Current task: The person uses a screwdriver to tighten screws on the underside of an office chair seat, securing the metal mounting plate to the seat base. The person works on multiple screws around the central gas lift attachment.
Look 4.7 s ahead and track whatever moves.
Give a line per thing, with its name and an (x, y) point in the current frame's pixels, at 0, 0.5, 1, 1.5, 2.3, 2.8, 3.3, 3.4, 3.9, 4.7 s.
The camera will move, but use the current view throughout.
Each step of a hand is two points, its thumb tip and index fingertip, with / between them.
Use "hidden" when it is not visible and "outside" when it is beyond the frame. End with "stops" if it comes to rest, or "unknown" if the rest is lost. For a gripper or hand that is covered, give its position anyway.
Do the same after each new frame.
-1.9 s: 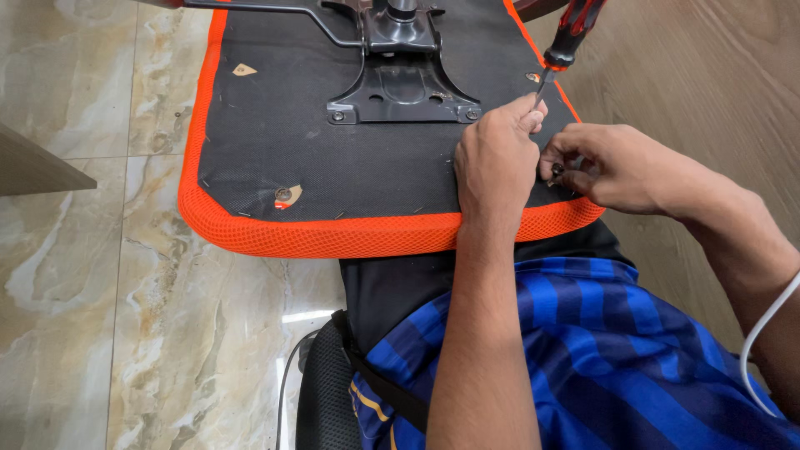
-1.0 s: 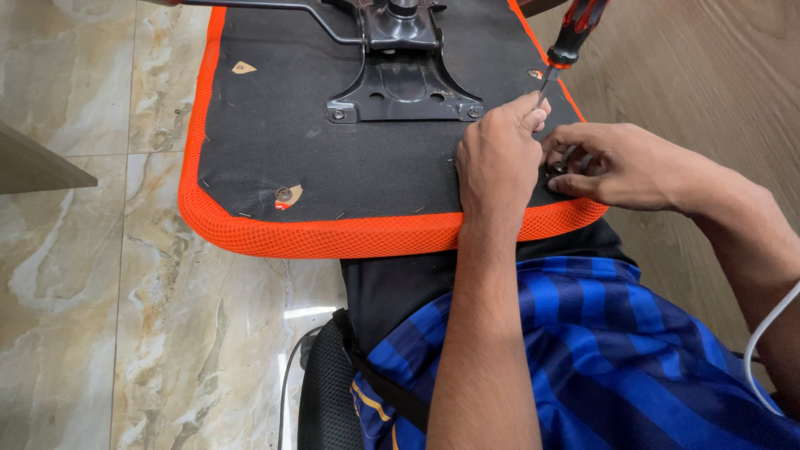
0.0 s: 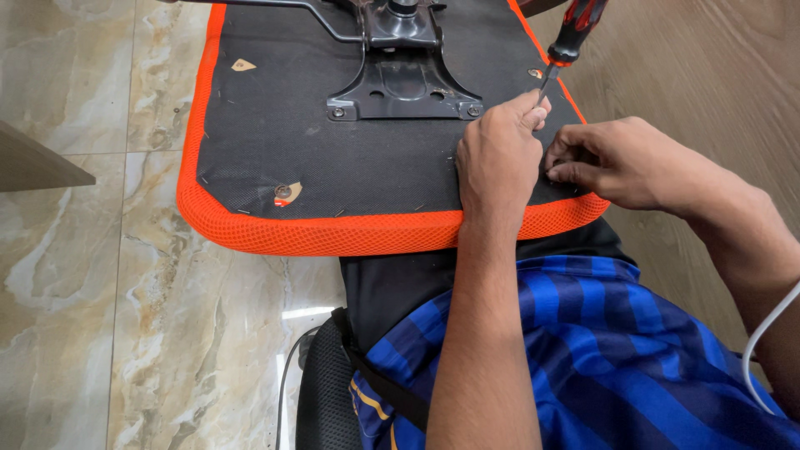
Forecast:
right hand: (553, 176)/(555, 164) (550, 175)/(566, 165) (550, 173)/(571, 166) (550, 181)/(558, 151) (567, 177)/(549, 171) (547, 178)/(563, 167) (563, 180)/(552, 175) (572, 179)/(552, 175) (551, 178)/(558, 166) (570, 175)/(556, 176)

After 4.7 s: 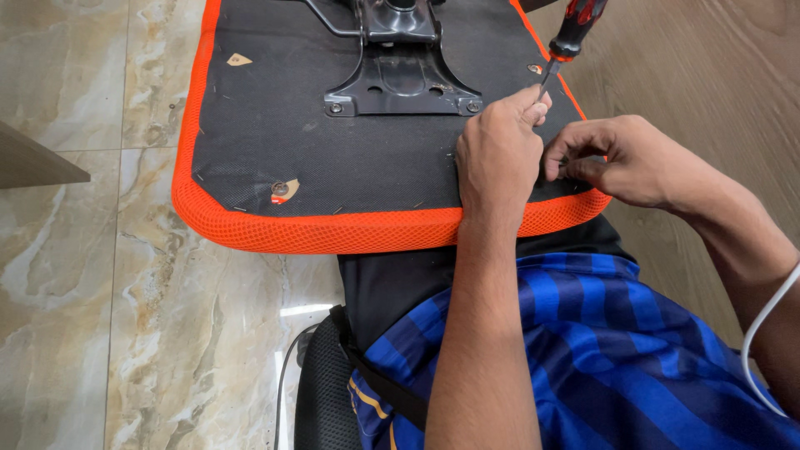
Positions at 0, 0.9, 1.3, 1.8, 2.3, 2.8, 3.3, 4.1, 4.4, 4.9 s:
right hand: (569, 171)/(555, 173) (568, 173)/(550, 174) (551, 173)/(568, 164) (559, 175)/(545, 159) (563, 170)/(550, 161) (566, 172)/(546, 167) (563, 170)/(555, 160) (551, 169)/(569, 163) (566, 172)/(552, 160) (562, 166)/(555, 157)

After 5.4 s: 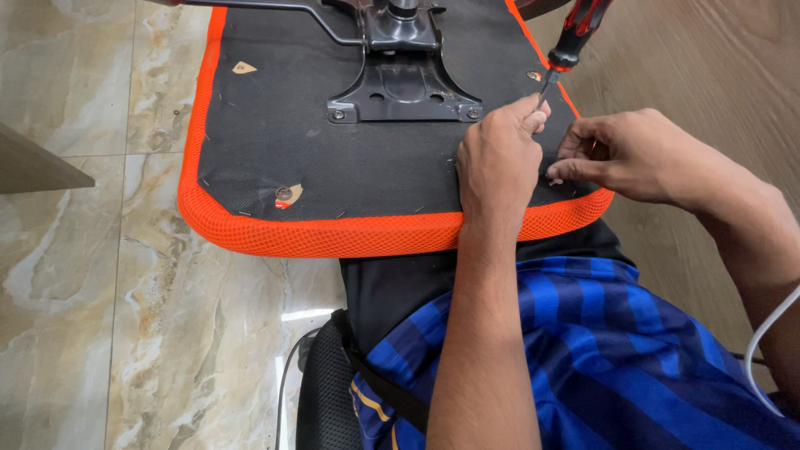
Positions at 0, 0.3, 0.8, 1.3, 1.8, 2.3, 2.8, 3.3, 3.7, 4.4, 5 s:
red and black screwdriver: (562, 58) (563, 57) (563, 55) (562, 57) (563, 56) (565, 58) (563, 56) (564, 56) (568, 53) (581, 73) (564, 1)
left hand: (541, 112)/(543, 112) (541, 109)/(542, 107) (541, 109)/(542, 108) (539, 110)/(542, 107) (542, 110)/(543, 105) (543, 111)/(543, 107) (542, 111)/(543, 108) (544, 109)/(547, 105) (545, 111)/(545, 108) (515, 126)/(531, 102) (455, 87)/(463, 73)
right hand: (555, 174)/(572, 167) (568, 174)/(557, 169) (560, 171)/(560, 161) (552, 171)/(568, 165) (564, 173)/(558, 161) (572, 171)/(557, 161) (553, 179)/(571, 166) (547, 178)/(568, 171) (562, 167)/(553, 156) (571, 99)/(546, 98) outside/(552, 14)

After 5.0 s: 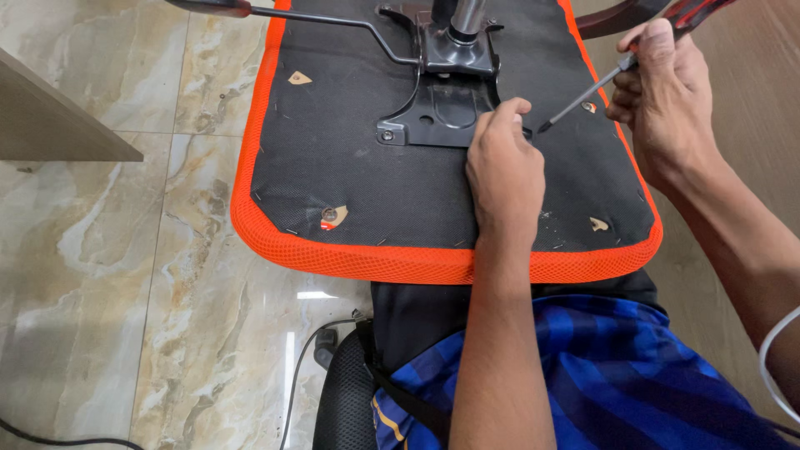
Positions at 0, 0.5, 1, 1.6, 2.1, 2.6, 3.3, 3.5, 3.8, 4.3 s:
red and black screwdriver: (644, 50) (602, 48) (594, 53) (597, 62) (600, 60) (591, 62) (594, 46) (584, 43) (614, 36) (593, 65)
left hand: (513, 122)/(523, 107) (510, 126)/(521, 103) (514, 122)/(525, 100) (543, 91)/(536, 81) (532, 93)/(526, 86) (554, 84)/(542, 76) (632, 23)/(606, 13) (619, 25)/(588, 12) (629, 41)/(607, 5) (564, 111)/(573, 85)
right hand: (663, 26)/(628, 59) (599, 32)/(588, 59) (590, 37)/(580, 63) (593, 52)/(579, 74) (596, 45)/(581, 71) (593, 55)/(575, 71) (592, 95)/(575, 81) outside outside/(621, 16) outside/(624, 14)

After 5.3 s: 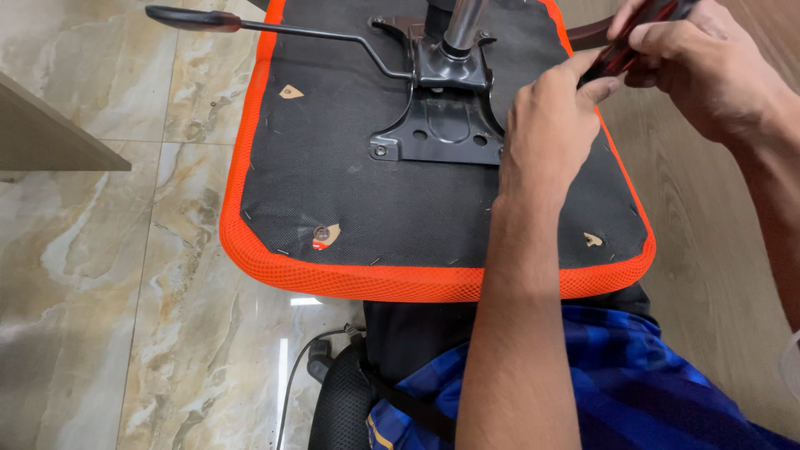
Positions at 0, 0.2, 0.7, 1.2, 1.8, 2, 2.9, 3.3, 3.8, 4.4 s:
red and black screwdriver: (592, 75) (597, 69) (587, 74) (576, 71) (583, 83) (583, 76) (581, 79) (581, 79) (576, 77) (583, 78)
left hand: (609, 82)/(604, 49) (616, 75)/(609, 40) (618, 69)/(587, 43) (600, 81)/(574, 56) (571, 111)/(571, 102) (563, 113)/(567, 99) (561, 118)/(554, 112) (553, 119)/(555, 114) (559, 114)/(560, 101) (565, 112)/(558, 98)
right hand: (637, 29)/(622, 41) (632, 22)/(630, 41) (641, 15)/(608, 36) (610, 13)/(611, 29) (621, 25)/(598, 37) (599, 38)/(613, 31) (584, 56)/(584, 53) (579, 52)/(591, 45) (601, 43)/(587, 40) (595, 53)/(587, 49)

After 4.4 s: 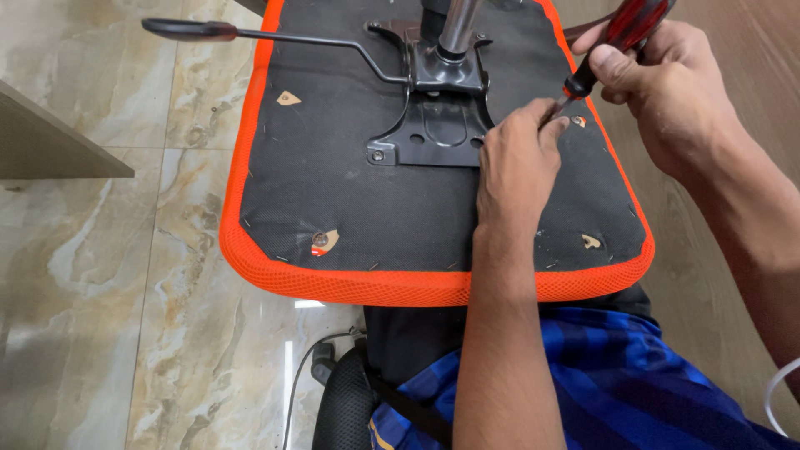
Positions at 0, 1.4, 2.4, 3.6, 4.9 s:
left hand: (563, 116)/(555, 102) (549, 124)/(548, 118) (554, 119)/(557, 105) (554, 117)/(548, 109) (563, 113)/(556, 106)
right hand: (591, 57)/(583, 54) (573, 63)/(590, 49) (588, 61)/(587, 44) stops

